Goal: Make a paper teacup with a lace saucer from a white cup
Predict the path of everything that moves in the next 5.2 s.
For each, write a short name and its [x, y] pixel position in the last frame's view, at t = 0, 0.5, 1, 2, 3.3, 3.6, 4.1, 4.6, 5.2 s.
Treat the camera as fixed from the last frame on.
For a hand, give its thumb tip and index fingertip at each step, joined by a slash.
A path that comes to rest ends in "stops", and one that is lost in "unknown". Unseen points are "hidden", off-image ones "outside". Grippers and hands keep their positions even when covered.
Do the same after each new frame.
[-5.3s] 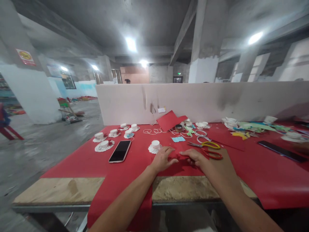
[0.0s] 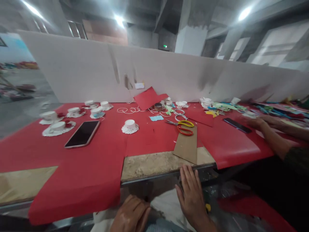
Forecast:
brown cardboard sheet: [186, 144] [185, 145] [180, 149] [172, 152] [170, 161] stops
yellow-handled scissors: [183, 123] [183, 123] [184, 128] [186, 130] [183, 132] stops
red-handled scissors: [184, 131] [184, 131] [179, 133] [176, 133] [174, 130] stops
thin small stick: hidden hidden hidden hidden [158, 113] [158, 113] [162, 114] [161, 111] [149, 122]
left hand: [148, 209]/[152, 212] [146, 210]/[150, 214] [144, 215]/[147, 219] [172, 177]/[174, 168] [154, 186]/[162, 176] [155, 151]/[158, 152] [147, 132]/[150, 130] [149, 132]/[150, 131] [145, 131]/[148, 131]
right hand: [176, 185]/[180, 168] [187, 169]/[191, 152] [179, 172]/[178, 162] [182, 184]/[182, 167] [159, 115]/[156, 119] [158, 114]/[156, 117] [163, 114]/[162, 115] [162, 112]/[160, 114] [150, 120]/[150, 124]

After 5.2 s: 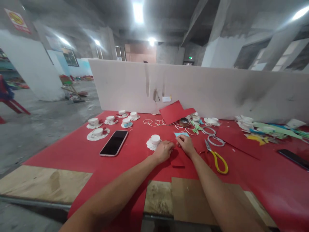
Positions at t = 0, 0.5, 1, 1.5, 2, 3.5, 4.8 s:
red paper strip: [177, 159] [176, 160] [177, 159] [177, 159] [178, 158] [173, 153] [173, 155]
left hand: [171, 149]/[174, 149] [170, 149]/[174, 149] [169, 148]/[173, 144] [174, 147]/[177, 145] [176, 150]/[178, 148] [169, 153]/[168, 154] [170, 154]/[170, 155]
right hand: [177, 137]/[177, 141] [177, 135]/[176, 139] [175, 147]/[174, 144] [175, 151]/[175, 149] [176, 152]/[174, 149] [176, 146]/[175, 144] [176, 155]/[176, 156]

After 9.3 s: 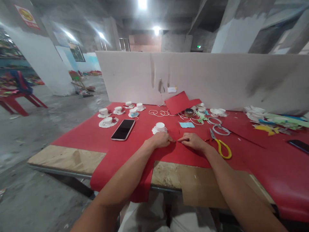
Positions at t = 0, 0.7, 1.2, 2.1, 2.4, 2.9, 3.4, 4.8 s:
red paper strip: [176, 143] [177, 144] [177, 141] [179, 141] [179, 142] [179, 146] [177, 150] [177, 151]
left hand: [168, 141]/[174, 142] [168, 142]/[174, 141] [173, 139]/[174, 141] [176, 136]/[175, 137] [178, 136]/[174, 139] [179, 137]/[173, 139] [175, 140]/[174, 141] [173, 144]/[176, 146]

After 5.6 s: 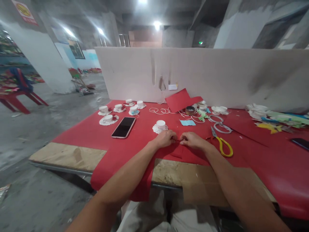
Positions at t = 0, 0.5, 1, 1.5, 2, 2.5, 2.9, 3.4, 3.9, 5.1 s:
red paper strip: [178, 148] [177, 148] [177, 146] [179, 141] [178, 136] [180, 130] [177, 133] [177, 137] stops
left hand: [174, 141]/[176, 141] [175, 141]/[177, 141] [176, 140]/[177, 140] [176, 136]/[177, 135] [176, 133]/[177, 132] [177, 128]/[178, 128] [175, 132]/[176, 134] [174, 136]/[175, 137] stops
right hand: [182, 143]/[182, 143] [181, 143]/[181, 142] [180, 139]/[180, 141] [180, 136]/[177, 137] [180, 134]/[178, 133] [186, 129]/[181, 129] [181, 133]/[178, 134] [181, 138]/[178, 138] stops

